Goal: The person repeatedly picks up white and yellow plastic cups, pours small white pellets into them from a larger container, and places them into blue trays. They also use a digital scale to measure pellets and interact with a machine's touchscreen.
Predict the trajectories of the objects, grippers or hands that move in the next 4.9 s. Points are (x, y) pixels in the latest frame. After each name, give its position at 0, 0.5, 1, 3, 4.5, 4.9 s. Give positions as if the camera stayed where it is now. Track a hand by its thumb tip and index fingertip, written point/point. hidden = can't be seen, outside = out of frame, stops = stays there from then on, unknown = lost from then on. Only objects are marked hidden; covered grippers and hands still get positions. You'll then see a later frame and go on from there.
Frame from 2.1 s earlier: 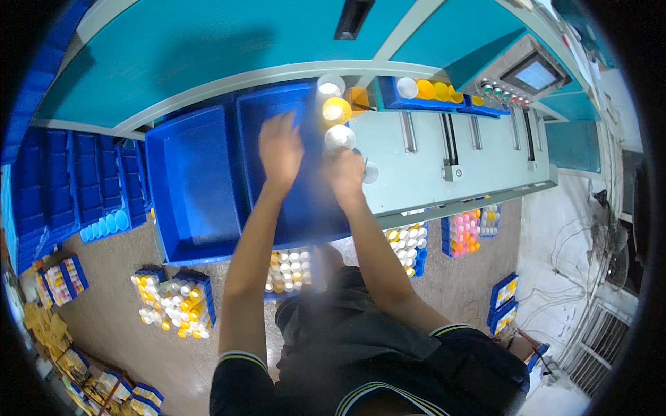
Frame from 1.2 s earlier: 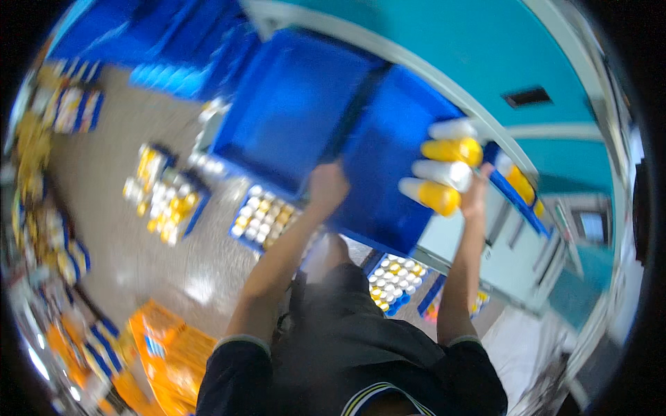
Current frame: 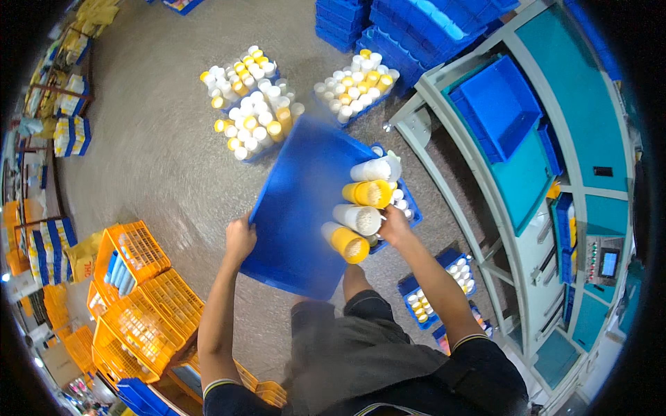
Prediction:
blue plastic tray: (307, 208) (283, 206) (287, 195) (283, 164) stops
yellow cup of pellets: (351, 245) (300, 231) (294, 217) hidden (291, 203) (291, 203)
pair of white cups: hidden hidden hidden (264, 125) (300, 161) (300, 161)
pair of white cups: hidden hidden hidden (262, 93) (260, 110) (264, 115)
white and yellow cup pair: hidden hidden hidden hidden (269, 122) (281, 150)
left hand: (250, 226)/(254, 210) (241, 218)/(244, 206) (251, 197)/(252, 192) (253, 123)/(255, 120) (260, 106)/(258, 105) (256, 114)/(262, 110)
right hand: (384, 200)/(373, 201) (326, 203)/(321, 202) (320, 197)/(317, 198) (280, 169)/(284, 168) (258, 131)/(265, 130) (275, 164)/(281, 163)

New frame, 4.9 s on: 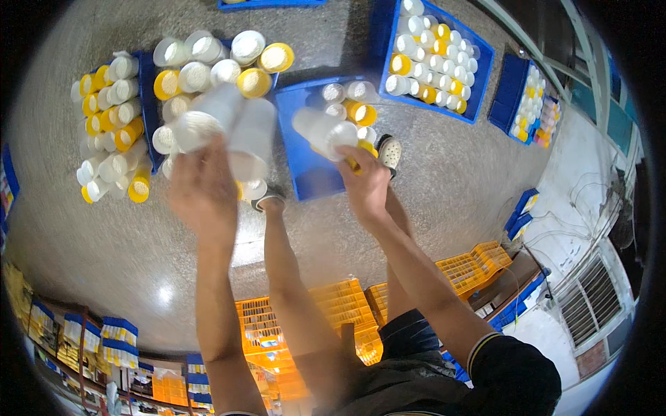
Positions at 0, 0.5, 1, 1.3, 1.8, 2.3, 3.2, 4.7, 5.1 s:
pair of white cups: (226, 130) (330, 108) (338, 111) (334, 116) stops
pair of white cups: hidden hidden hidden hidden (96, 173) (84, 175) (309, 203) (313, 175) (313, 175)
pair of white cups: hidden hidden hidden hidden (110, 169) (117, 162) (354, 199) (349, 166) (349, 166)
left hand: (220, 154)/(218, 136) (328, 118)/(333, 111) (341, 135)/(341, 125) (266, 202)/(264, 193) (93, 166)/(89, 167) (82, 172)/(81, 175) (308, 206)/(305, 205) (316, 287)/(304, 277) (321, 309)/(315, 294)
right hand: (339, 163)/(341, 151) (344, 157)/(347, 151) (336, 168)/(346, 151) (306, 154)/(307, 139) (121, 179)/(115, 175) (129, 172)/(126, 169) (366, 209)/(362, 200) (379, 261)/(378, 255) (363, 296)/(373, 278)

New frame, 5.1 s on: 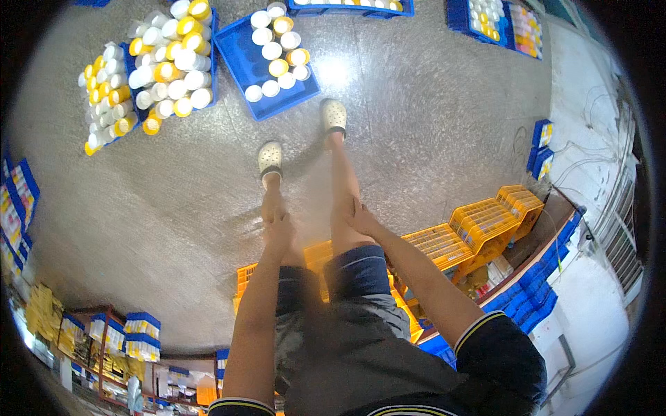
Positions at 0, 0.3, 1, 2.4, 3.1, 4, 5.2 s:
empty blue plastic tray: hidden hidden hidden hidden hidden (590, 123) (577, 233)
left hand: (295, 232)/(288, 216) (289, 253)/(270, 228) (235, 226)/(226, 222) (417, 31)/(406, 35) unknown
right hand: (345, 216)/(356, 196) (329, 245)/(348, 217) (403, 239)/(403, 233) (540, 88)/(536, 87) (533, 63)/(530, 66) (585, 117)/(573, 115) (566, 242)/(564, 242)

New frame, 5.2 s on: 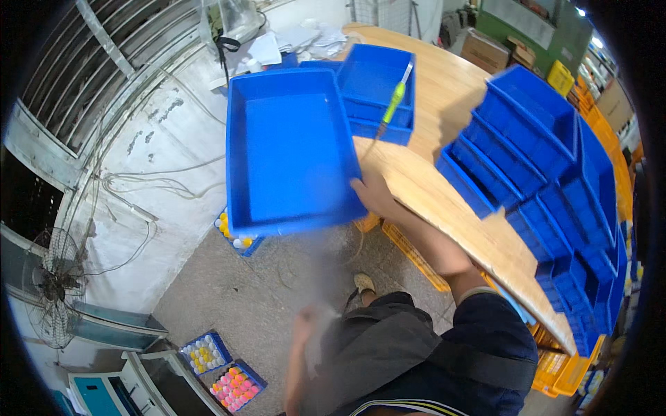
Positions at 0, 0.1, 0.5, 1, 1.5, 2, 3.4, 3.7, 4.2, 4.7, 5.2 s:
empty blue plastic tray: (291, 151) (272, 120) (294, 73) (290, 85) stops
green air blow gun: (394, 102) (394, 102) (394, 102) (417, 107) (312, 192) (367, 217) (258, 254) (236, 275) (251, 302) (275, 324) (301, 322)
blue tray of empty cups: (261, 197) (261, 197) (261, 197) (261, 197) (261, 197) (281, 203) (277, 309) (290, 327) (294, 333) (301, 333) (309, 340)
left hand: (317, 312)/(311, 306) (291, 313)/(289, 310) (264, 297)/(266, 299) (270, 262)/(273, 266) (277, 229)/(281, 232) (286, 209)/(291, 213) (294, 343)/(298, 347) (319, 368)/(322, 370) (325, 366)/(327, 373) (332, 359)/(333, 378) (334, 363)/(341, 374)
right hand: (354, 181)/(355, 176) (325, 139)/(331, 140) (332, 73)/(341, 75) (410, 102)/(419, 106) (302, 193)/(312, 190) (356, 224)/(369, 220) (257, 263)/(262, 248) (239, 285)/(240, 269) (256, 311)/(256, 292) (281, 330)/(275, 321) (308, 325)/(295, 316)

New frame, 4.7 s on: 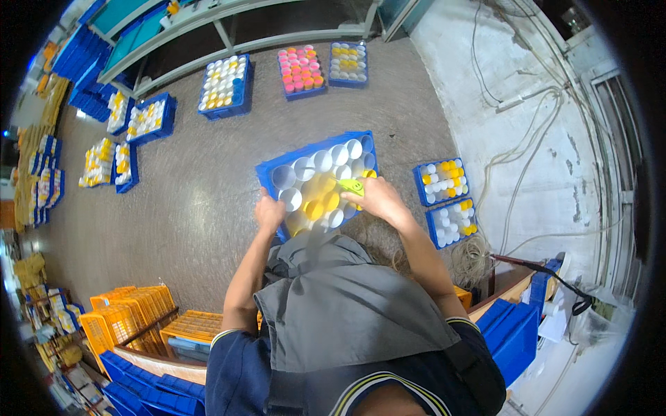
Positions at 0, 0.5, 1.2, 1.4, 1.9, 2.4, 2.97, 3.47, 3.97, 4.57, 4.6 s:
green air blow gun: (352, 187) (336, 214) (373, 181) (384, 170) (346, 181) (260, 180) (209, 174) (164, 146) (128, 107) (124, 67) (124, 68)
blue tray of empty cups: (321, 185) (308, 191) (294, 191) (288, 190) (254, 197) (200, 186) (172, 169) (142, 149) (121, 134) (104, 121) (103, 119)
left hand: (279, 202)/(259, 187) (273, 202)/(258, 197) (256, 224)/(253, 227) (249, 229)/(249, 233) (229, 242)/(230, 244) (192, 230)/(194, 234) (168, 206)/(170, 213) (144, 182)/(143, 190) (121, 166)/(117, 178) (97, 157)/(98, 160) (95, 154)/(97, 157)
right hand: (343, 196)/(355, 190) (331, 225)/(347, 214) (368, 191)/(384, 188) (377, 179)/(394, 183) (340, 191)/(364, 195) (257, 191)/(279, 189) (205, 186)/(223, 175) (160, 151)/(174, 143) (124, 110)/(133, 104) (120, 73)/(130, 66) (120, 73)/(130, 65)

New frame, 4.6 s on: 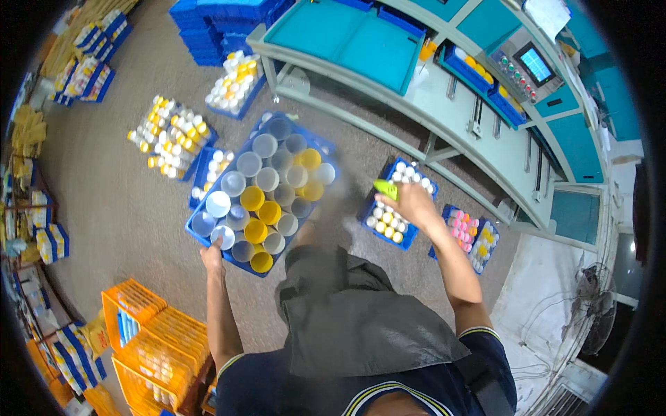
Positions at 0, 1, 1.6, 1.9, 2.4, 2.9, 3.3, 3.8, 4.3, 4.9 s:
green air blow gun: (386, 189) (385, 262) (409, 323) (414, 380) (401, 414) (426, 402) (416, 407) (421, 399) (466, 382) (456, 400)
blue tray of empty cups: (264, 193) (324, 16) stops
blue tray of empty cups: (462, 351) (462, 351) (462, 351) (462, 351) (462, 351) (462, 351) (462, 351) (463, 352) (480, 367) (454, 384)
left hand: (221, 236)/(218, 234) (386, 201)/(384, 202) (449, 303)/(444, 295) (537, 395)/(556, 389) (536, 399)/(541, 398) (463, 366)/(460, 363) (449, 355)/(446, 351) (455, 342)/(450, 340) (470, 354)/(477, 342) (433, 374)/(429, 369)
right hand: (379, 200)/(396, 195) (377, 266)/(386, 264) (399, 332)/(408, 330) (407, 376)/(412, 376) (401, 410)/(401, 412) (428, 404)/(421, 401) (419, 407)/(414, 406) (424, 398)/(419, 399) (465, 386)/(461, 387) (454, 404)/(453, 402)

